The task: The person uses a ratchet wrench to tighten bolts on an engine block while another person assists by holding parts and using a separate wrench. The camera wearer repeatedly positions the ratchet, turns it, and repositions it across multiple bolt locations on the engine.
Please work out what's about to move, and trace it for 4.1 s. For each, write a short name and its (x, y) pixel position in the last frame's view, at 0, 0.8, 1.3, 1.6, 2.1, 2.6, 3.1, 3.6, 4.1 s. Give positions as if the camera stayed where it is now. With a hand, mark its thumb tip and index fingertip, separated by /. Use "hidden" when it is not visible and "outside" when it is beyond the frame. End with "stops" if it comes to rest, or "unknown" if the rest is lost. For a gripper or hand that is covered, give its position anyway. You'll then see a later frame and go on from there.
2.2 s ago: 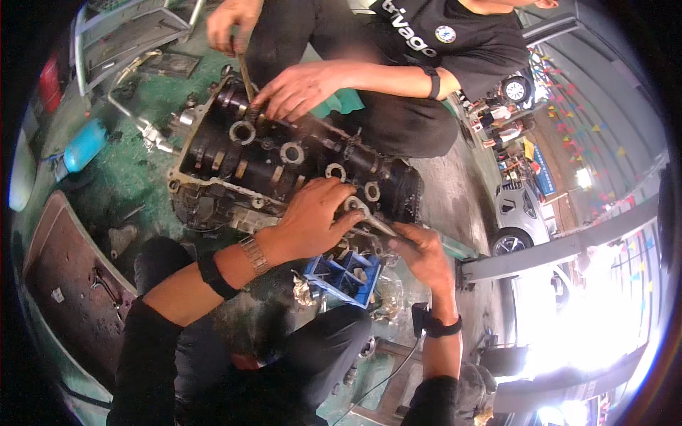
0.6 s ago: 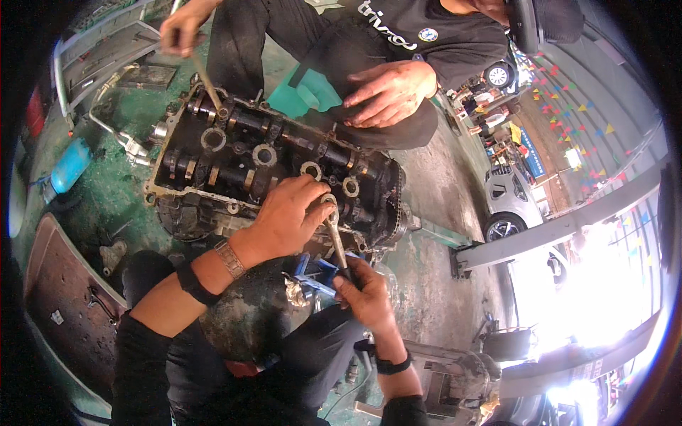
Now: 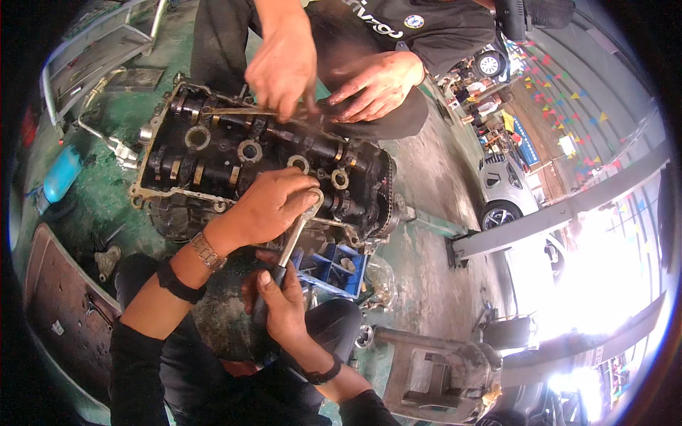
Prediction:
ratchet wrench with black grip: (287, 253) (276, 247) (308, 253) (360, 249) (364, 228) (350, 224) (344, 220) (347, 215) (343, 224)
right hand: (261, 270)/(260, 253) (241, 263)/(248, 246) (269, 277)/(277, 266) (355, 266)/(358, 261) (365, 247)/(368, 239) (353, 238)/(355, 228) (353, 227)/(357, 211) (351, 229)/(355, 213) (343, 238)/(343, 225)

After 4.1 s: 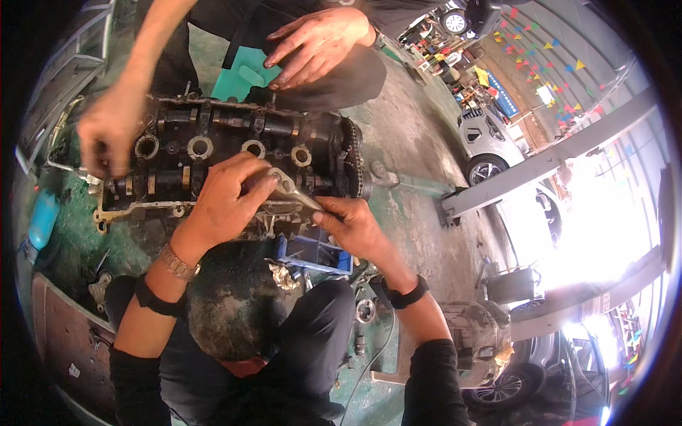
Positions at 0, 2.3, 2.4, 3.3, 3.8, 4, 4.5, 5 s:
ratchet wrench with black grip: (311, 203) (292, 219) (291, 220) (294, 227) (291, 231) (287, 233) (262, 245) (227, 241)
left hand: (272, 180)/(268, 172) (264, 175)/(257, 170) (263, 174)/(257, 170) (265, 174)/(255, 172) (263, 176)/(256, 172) (262, 176)/(257, 172) (260, 175)/(257, 174) (257, 174)/(255, 173)
right hand: (316, 218)/(314, 204) (293, 235)/(300, 234) (292, 236)/(299, 234) (291, 250)/(299, 233) (285, 252)/(294, 240) (281, 259)/(294, 247) (241, 280)/(255, 258) (197, 276)/(214, 253)

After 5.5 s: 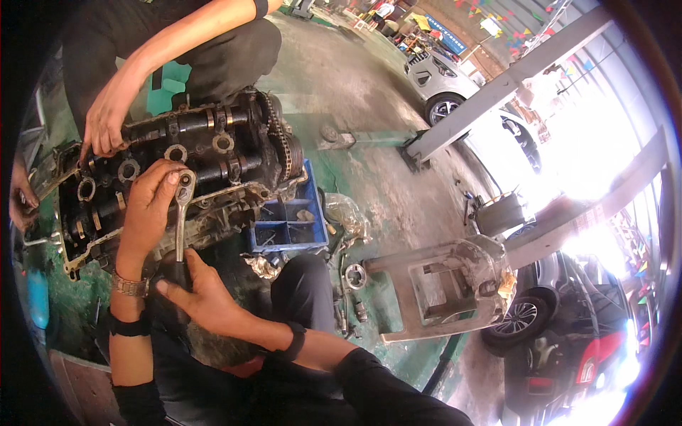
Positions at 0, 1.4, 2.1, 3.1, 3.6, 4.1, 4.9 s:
ratchet wrench with black grip: (180, 245) (213, 239) (206, 241) (202, 240) stops
left hand: (177, 173)/(181, 174) (187, 173)/(195, 167) (194, 189)/(193, 170) stops
right hand: (161, 282)/(172, 263) (206, 275)/(207, 258) (192, 280)/(196, 262) (187, 276)/(191, 258) (185, 278)/(188, 259) stops

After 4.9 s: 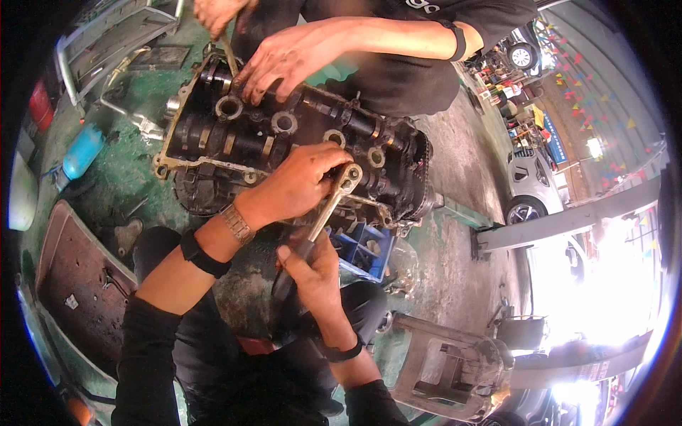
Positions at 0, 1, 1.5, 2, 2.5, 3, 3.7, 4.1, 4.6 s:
ratchet wrench with black grip: (317, 229) (310, 226) (310, 240) (348, 228) (370, 199) (378, 175) (365, 184) (365, 184) (384, 168)
left hand: (342, 178)/(348, 162) (347, 175)/(352, 166) (345, 174)/(353, 158) (333, 177)/(338, 162) (329, 180)/(336, 160) (325, 169)/(335, 141) (318, 177)/(330, 145) (302, 173)/(326, 148) (336, 170)/(349, 141)
right hand: (278, 249)/(291, 236) (259, 254)/(275, 229) (269, 274)/(281, 241) (343, 266)/(351, 239) (391, 233)/(409, 210) (408, 194)/(422, 174) (399, 196)/(414, 176) (403, 196)/(413, 183) (423, 193)/(429, 181)

